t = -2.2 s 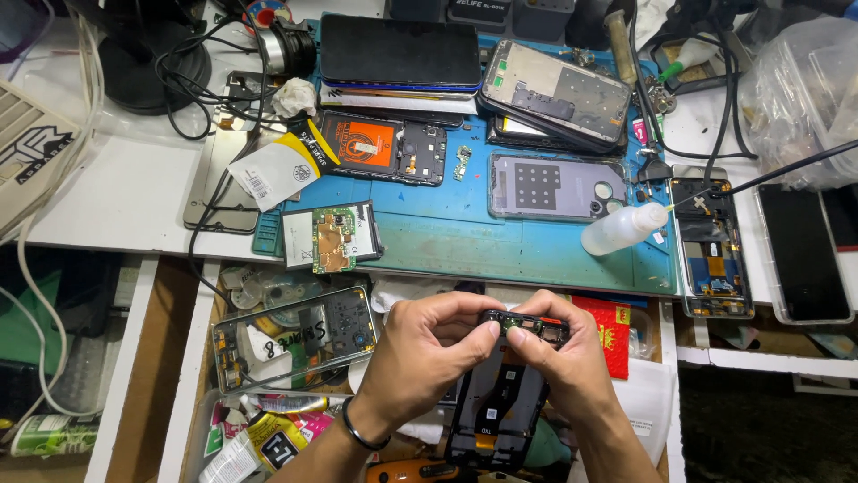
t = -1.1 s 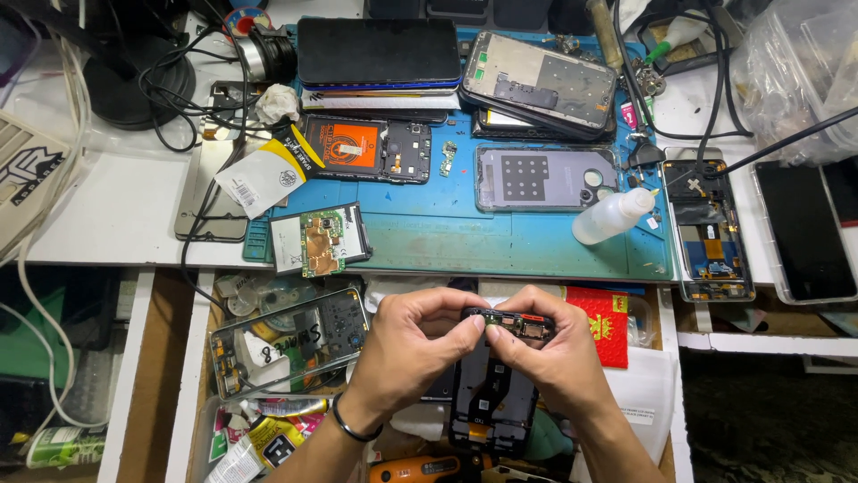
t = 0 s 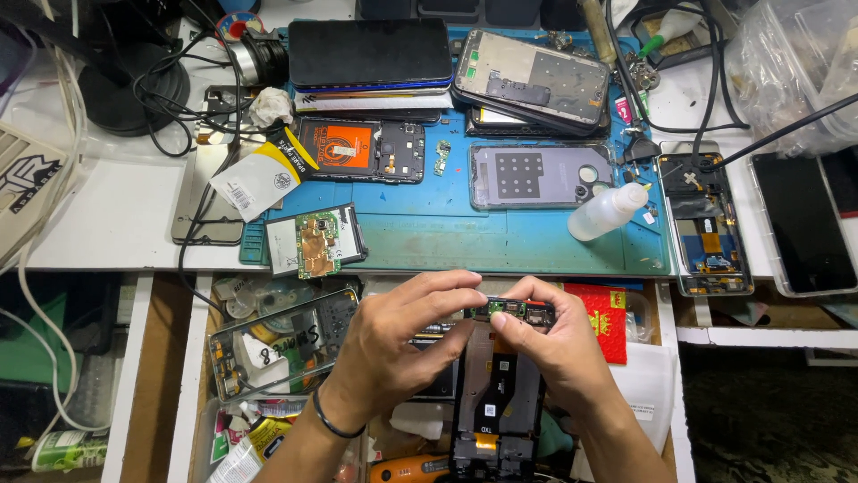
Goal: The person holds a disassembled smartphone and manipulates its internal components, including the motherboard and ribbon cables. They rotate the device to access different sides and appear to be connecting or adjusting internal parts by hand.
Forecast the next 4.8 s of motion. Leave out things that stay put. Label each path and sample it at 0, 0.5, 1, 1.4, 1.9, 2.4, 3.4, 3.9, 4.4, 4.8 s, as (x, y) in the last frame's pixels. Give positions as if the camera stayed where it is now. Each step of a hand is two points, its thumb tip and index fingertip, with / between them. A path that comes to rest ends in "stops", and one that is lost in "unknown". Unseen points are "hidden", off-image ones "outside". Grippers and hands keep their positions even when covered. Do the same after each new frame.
left hand: (470, 322)/(484, 301) (471, 325)/(488, 316) (469, 325)/(488, 319) (466, 330)/(486, 324) stops
right hand: (492, 316)/(508, 321) (490, 318)/(504, 319) (488, 319)/(503, 320) (487, 331)/(500, 315) stops

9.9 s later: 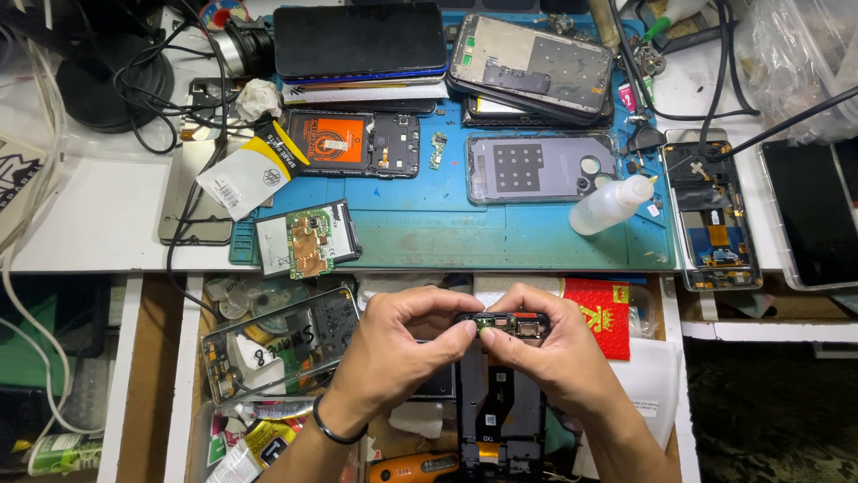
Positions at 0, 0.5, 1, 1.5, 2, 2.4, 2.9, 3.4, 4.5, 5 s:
right hand: (480, 333)/(492, 331) (476, 336)/(490, 339) (476, 338)/(491, 339) (477, 338)/(490, 339) (479, 337)/(494, 338) (479, 336)/(494, 336) (476, 339)/(491, 335) (477, 341)/(489, 337) (481, 337)/(491, 339) (496, 337)/(510, 331)

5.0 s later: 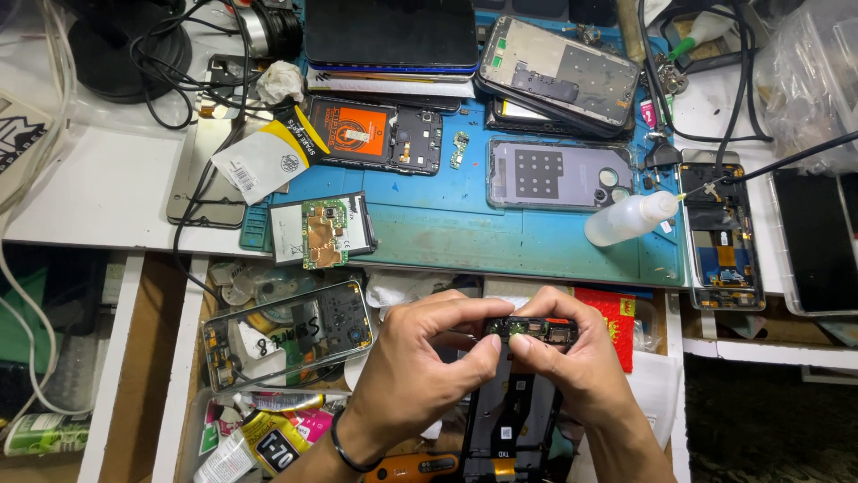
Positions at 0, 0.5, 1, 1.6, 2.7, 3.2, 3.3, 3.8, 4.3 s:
black disassembled smartphone frame with ribbon cable: (519, 402) (519, 408) (511, 392) (527, 382) (456, 380) (409, 388) (464, 381) (510, 390) (509, 391)
left hand: (494, 338)/(517, 306) (501, 354)/(520, 317) (501, 344)/(519, 324) (507, 331)/(509, 329) (413, 342)/(429, 326) (345, 346)/(369, 338) (424, 332)/(441, 321) (495, 328)/(498, 299) (493, 327)/(502, 312)
right hand: (516, 340)/(526, 335) (527, 345)/(533, 335) (513, 352)/(520, 338) (515, 337)/(524, 333) (423, 327)/(430, 319) (375, 333)/(378, 325) (436, 321)/(447, 315) (503, 332)/(512, 326) (493, 337)/(504, 336)

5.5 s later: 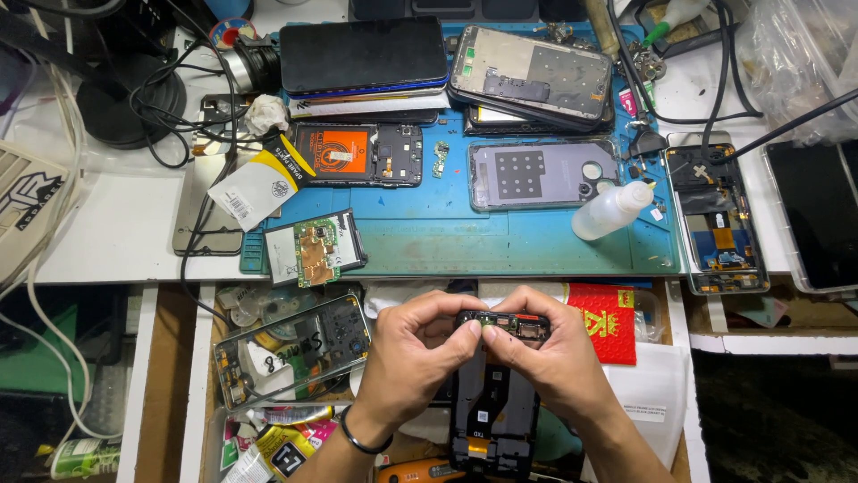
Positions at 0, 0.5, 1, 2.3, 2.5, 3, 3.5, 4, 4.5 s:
black disassembled smartphone frame with ribbon cable: (497, 392) (499, 393) (500, 396) (497, 396) (495, 397) (497, 397) (477, 399) (480, 330) (436, 326)
left hand: (477, 327)/(488, 310) (480, 330)/(490, 312) (479, 333)/(490, 312) (477, 336)/(492, 310) (475, 334)/(491, 309) (476, 334)/(492, 309) (454, 330)/(461, 314) (393, 453)/(325, 358) (429, 369)/(449, 364)
right hand: (484, 332)/(496, 330) (484, 337)/(496, 329) (486, 337)/(500, 328) (493, 335)/(504, 330) (493, 333)/(505, 332) (493, 333)/(503, 330) (458, 334)/(471, 329) (539, 273)/(551, 257) (508, 314)/(511, 291)

